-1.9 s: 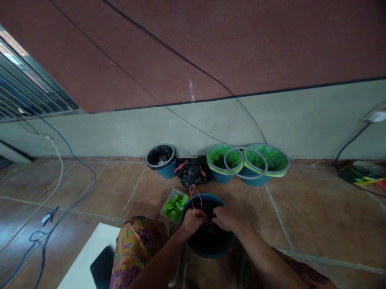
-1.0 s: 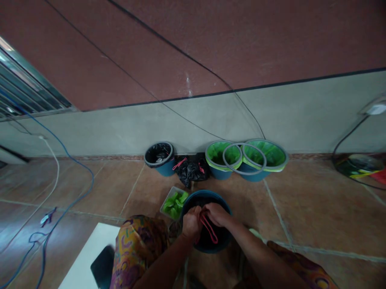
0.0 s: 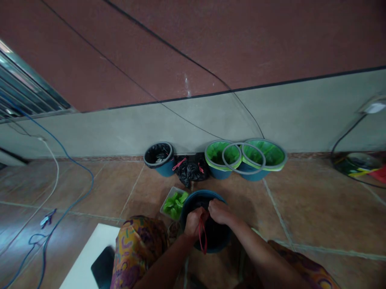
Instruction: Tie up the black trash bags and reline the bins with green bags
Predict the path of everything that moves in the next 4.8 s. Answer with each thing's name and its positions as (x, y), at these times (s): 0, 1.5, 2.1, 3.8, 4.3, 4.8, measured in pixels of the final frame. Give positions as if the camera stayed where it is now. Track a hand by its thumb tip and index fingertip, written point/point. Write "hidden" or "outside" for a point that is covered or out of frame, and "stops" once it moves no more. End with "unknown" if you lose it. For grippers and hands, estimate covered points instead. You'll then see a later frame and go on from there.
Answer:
left hand: (206, 216)/(206, 221) (206, 213)/(205, 218) (205, 213)/(205, 219) (205, 210)/(203, 211) (210, 212)/(206, 218) (204, 218)/(206, 219)

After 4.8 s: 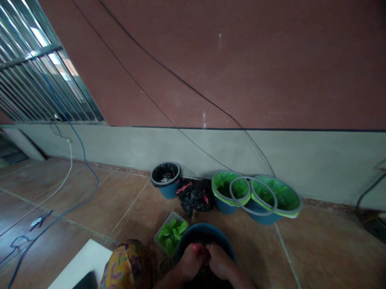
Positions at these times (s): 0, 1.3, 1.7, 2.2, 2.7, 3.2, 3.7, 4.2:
left hand: (204, 260)/(207, 262) (209, 251)/(206, 252) (206, 260)/(206, 258) (202, 255)/(207, 255) (204, 254)/(205, 258) (202, 259)/(198, 266) (204, 265)/(204, 249) (201, 266)/(205, 260)
right hand: (210, 258)/(203, 257) (213, 256)/(209, 258) (213, 259)/(211, 260) (210, 253)/(204, 254) (210, 253)/(206, 256) (219, 253)/(213, 253) (218, 250)/(213, 251) (216, 278)/(210, 252)

